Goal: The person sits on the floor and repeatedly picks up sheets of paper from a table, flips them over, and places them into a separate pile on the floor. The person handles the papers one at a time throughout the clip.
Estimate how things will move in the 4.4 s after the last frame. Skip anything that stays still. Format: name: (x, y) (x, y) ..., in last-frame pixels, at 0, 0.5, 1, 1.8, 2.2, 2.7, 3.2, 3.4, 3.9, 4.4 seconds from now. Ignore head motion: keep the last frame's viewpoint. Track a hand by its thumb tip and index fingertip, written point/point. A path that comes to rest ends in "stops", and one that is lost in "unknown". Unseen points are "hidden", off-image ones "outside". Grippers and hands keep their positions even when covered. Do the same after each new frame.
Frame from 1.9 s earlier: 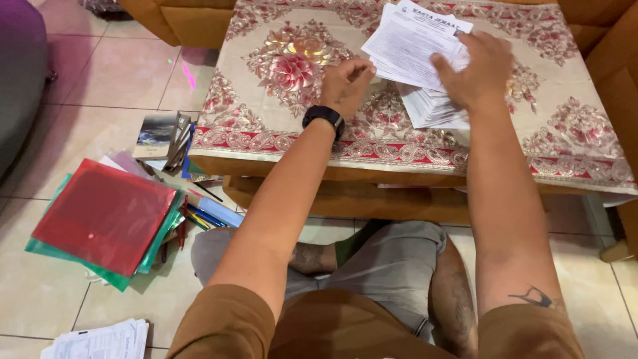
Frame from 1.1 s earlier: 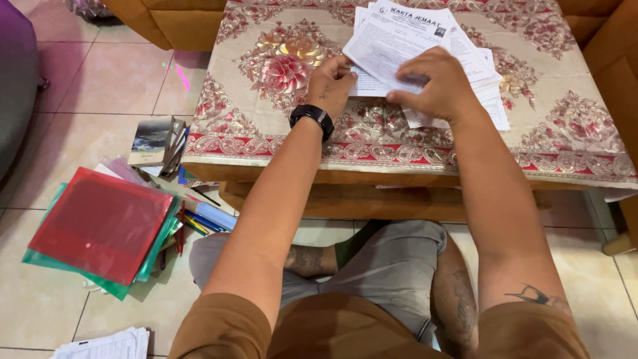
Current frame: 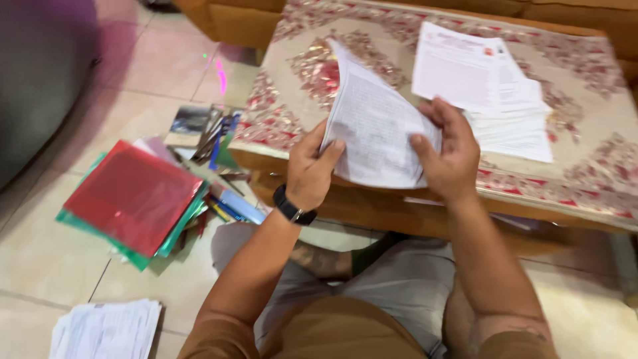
white bulletin sheet with black header: (379, 125) (278, 180) (196, 233) (119, 336) (118, 320) stops
white bulletin sheet with red header: (457, 68) (457, 68) (457, 68) (457, 68) (457, 68) (455, 65) (454, 64) (453, 64) (439, 79) (445, 78)
left hand: (340, 144)/(339, 117) (224, 224)/(202, 198) (122, 267)/(127, 259) outside (118, 187)/(86, 180) (410, 78)/(405, 70) (412, 94)/(417, 78) (409, 91)/(411, 81) (401, 78)/(405, 75) (409, 92)/(412, 77)
right hand: (414, 137)/(437, 102) (267, 206)/(265, 182) (195, 251)/(176, 233) (236, 242)/(227, 224) (434, 118)/(454, 98) (448, 106)/(456, 92) (449, 101)/(453, 95) (452, 97)/(451, 98) (447, 115)/(447, 108) (440, 117)/(462, 81)

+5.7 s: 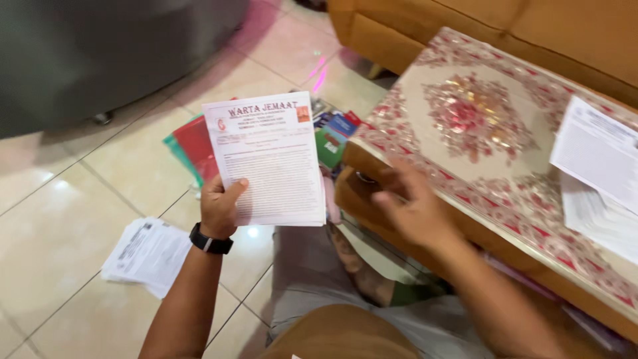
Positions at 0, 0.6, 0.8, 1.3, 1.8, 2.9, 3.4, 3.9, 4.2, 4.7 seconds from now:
white bulletin sheet with red header: (266, 160) (146, 193) (142, 241) (140, 270) (163, 253) (163, 253) hidden hidden hidden hidden
white bulletin sheet with blue logo: (600, 152) hidden hidden hidden (598, 155) (250, 160) (171, 229) (150, 267) (205, 242) (205, 242)
left hand: (243, 182)/(249, 172) (151, 215)/(136, 206) (141, 252)/(112, 249) (152, 236)/(118, 236) (375, 119)/(368, 91) (241, 182)/(241, 173) (169, 245)/(166, 248) (143, 235)/(116, 240) (258, 142)/(240, 126) (593, 164)/(594, 127)
right hand: (382, 199)/(392, 164) (254, 206)/(252, 184) (264, 207)/(261, 187) (355, 183)/(359, 156) (539, 189)/(572, 144) (325, 199)/(331, 166) (278, 211)/(276, 185) (395, 170)/(401, 144) outside outside

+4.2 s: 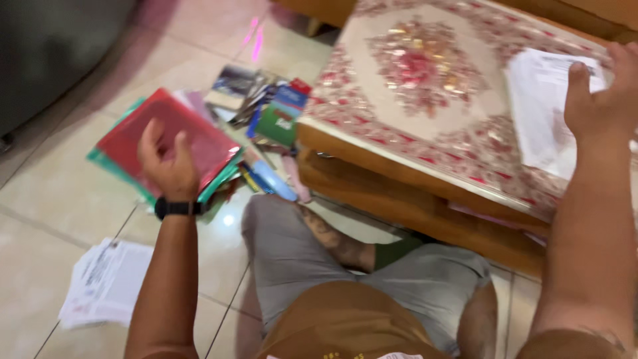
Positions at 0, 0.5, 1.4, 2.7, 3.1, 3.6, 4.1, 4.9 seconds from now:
white bulletin sheet with dark photo: (558, 100) (557, 85) (556, 77) (565, 43) (423, 66) (103, 256) (118, 283) (118, 283)
white bulletin sheet with small photo: hidden hidden hidden (596, 60) (569, 75) hidden hidden (362, 120)
left hand: (183, 134)/(155, 120) (538, 98)/(537, 57) (546, 116)/(536, 88) (518, 72)/(519, 81) (382, 90)/(385, 82) (92, 279)/(91, 280) (157, 193)/(147, 190) (338, 142)/(325, 122)
right hand: (580, 84)/(603, 62) (578, 97)/(606, 98) (562, 91)/(600, 85) (572, 74)/(569, 76) (518, 107)/(542, 87) unknown

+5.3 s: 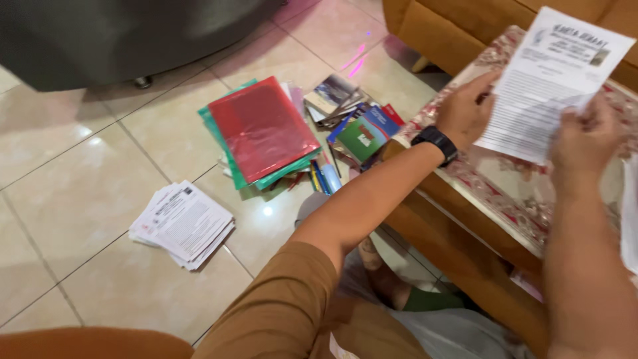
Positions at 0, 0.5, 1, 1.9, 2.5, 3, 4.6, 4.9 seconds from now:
white bulletin sheet with small photo: (553, 86) (523, 91) (532, 86) (499, 106) (189, 159) (177, 213) hidden hidden
white bulletin sheet with blue logo: hidden hidden hidden (542, 134) (475, 112) (337, 167) (222, 205) (222, 205)
left hand: (494, 97)/(500, 70) (473, 101)/(479, 83) (479, 98)/(480, 77) (479, 98)/(488, 83) (183, 177)/(174, 169) (189, 186)/(177, 186) (312, 106)/(292, 82) (585, 162)/(608, 130)
right hand: (562, 109)/(572, 84) (560, 109)/(575, 84) (572, 108)/(587, 85) (567, 110)/(551, 106) (520, 132)/(530, 110) (364, 172)/(366, 157) outside outside

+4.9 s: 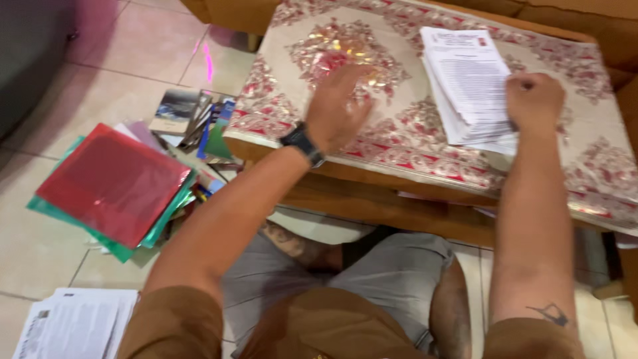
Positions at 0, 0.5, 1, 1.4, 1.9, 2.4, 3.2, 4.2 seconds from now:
white bulletin sheet with red photo: (467, 72) (469, 72) (472, 64) (465, 64) (461, 58) (426, 49) (428, 60) (75, 191)
left hand: (372, 102)/(369, 69) (445, 97)/(440, 83) (438, 95)/(439, 70) (438, 99)/(432, 70) (440, 93)/(439, 79) (395, 61)/(384, 50) (423, 85)/(415, 71) (84, 232)/(57, 212)
right hand: (517, 85)/(520, 83) (500, 80)/(515, 75) (524, 72)/(522, 62) (505, 78)/(504, 81) (495, 73)/(505, 67) (478, 84)/(509, 75) (466, 84)/(480, 67) (269, 190)/(270, 165)

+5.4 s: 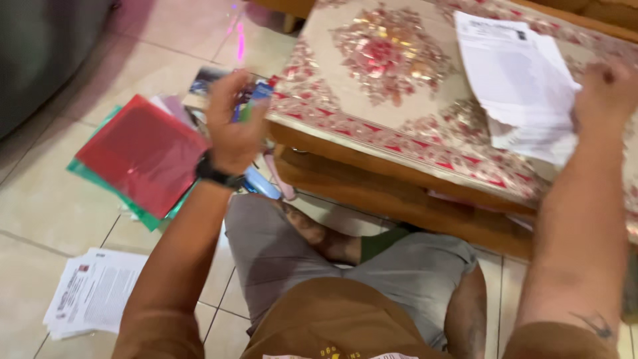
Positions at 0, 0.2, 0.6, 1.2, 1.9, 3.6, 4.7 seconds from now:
white bulletin sheet with black photo: (508, 68) (508, 68) (502, 53) (501, 53) (425, 27) (122, 270) (122, 270)
white bulletin sheet with grey header: hidden hidden hidden hidden (500, 60) (500, 60) (547, 48)
left hand: (260, 110)/(244, 84) (440, 85)/(440, 53) (466, 82)/(473, 58) (472, 79)/(467, 56) (405, 52)/(412, 45) (145, 144)/(107, 132) (503, 102)/(503, 64)
right hand: (605, 71)/(601, 65) (569, 67)/(575, 63) (483, 95)/(499, 65) (520, 61)/(511, 57) (462, 92)/(492, 57) unknown

